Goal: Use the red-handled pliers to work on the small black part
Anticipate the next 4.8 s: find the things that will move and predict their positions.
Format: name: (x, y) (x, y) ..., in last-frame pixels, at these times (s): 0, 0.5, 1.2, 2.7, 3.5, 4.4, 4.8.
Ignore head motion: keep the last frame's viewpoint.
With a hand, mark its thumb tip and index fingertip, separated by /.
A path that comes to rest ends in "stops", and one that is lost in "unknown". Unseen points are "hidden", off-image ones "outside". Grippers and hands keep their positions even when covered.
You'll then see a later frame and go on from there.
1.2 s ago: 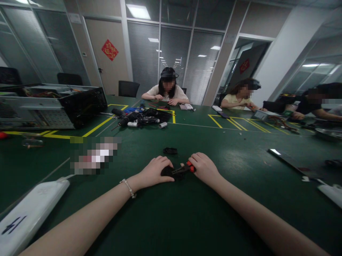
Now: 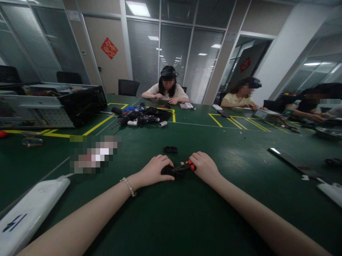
red-handled pliers: (188, 166) (188, 166) (200, 156) (202, 151) (203, 149) (206, 150) (204, 147)
right hand: (194, 163)/(190, 162) (192, 163)/(190, 162) (203, 157)/(203, 157) (205, 154)/(204, 151) (201, 151)/(204, 147) (206, 155)/(207, 148) (205, 151)/(205, 145)

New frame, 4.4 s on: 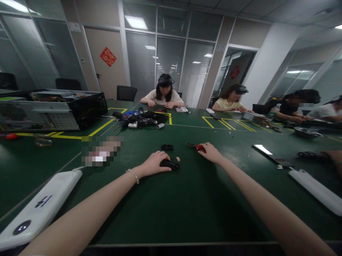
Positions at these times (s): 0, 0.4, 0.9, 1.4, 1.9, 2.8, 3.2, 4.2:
red-handled pliers: (198, 147) (197, 145) (193, 140) (193, 138) (190, 140) (192, 138) (195, 140) (196, 143)
right hand: (199, 151)/(199, 146) (197, 148)/(198, 143) (195, 139)/(191, 139) (195, 140)/(191, 139) (191, 143)/(188, 141) (193, 141)/(189, 140) (195, 142)/(191, 138) (191, 144)/(188, 142)

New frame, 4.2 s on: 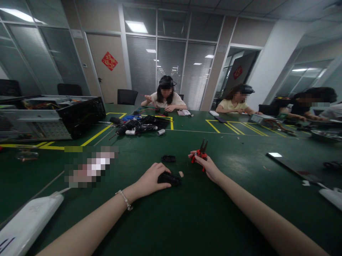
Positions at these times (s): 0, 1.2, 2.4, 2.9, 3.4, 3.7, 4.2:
red-handled pliers: (202, 154) (195, 165) (183, 175) stops
left hand: (170, 186)/(171, 175) (171, 193)/(173, 179) (173, 195)/(173, 181) (172, 195)/(172, 181) (173, 195)/(173, 181) (172, 192)/(172, 180) (172, 191)/(172, 178)
right hand: (197, 156)/(193, 152) (191, 167)/(188, 163) (190, 172)/(185, 169) (190, 172)/(184, 168) stops

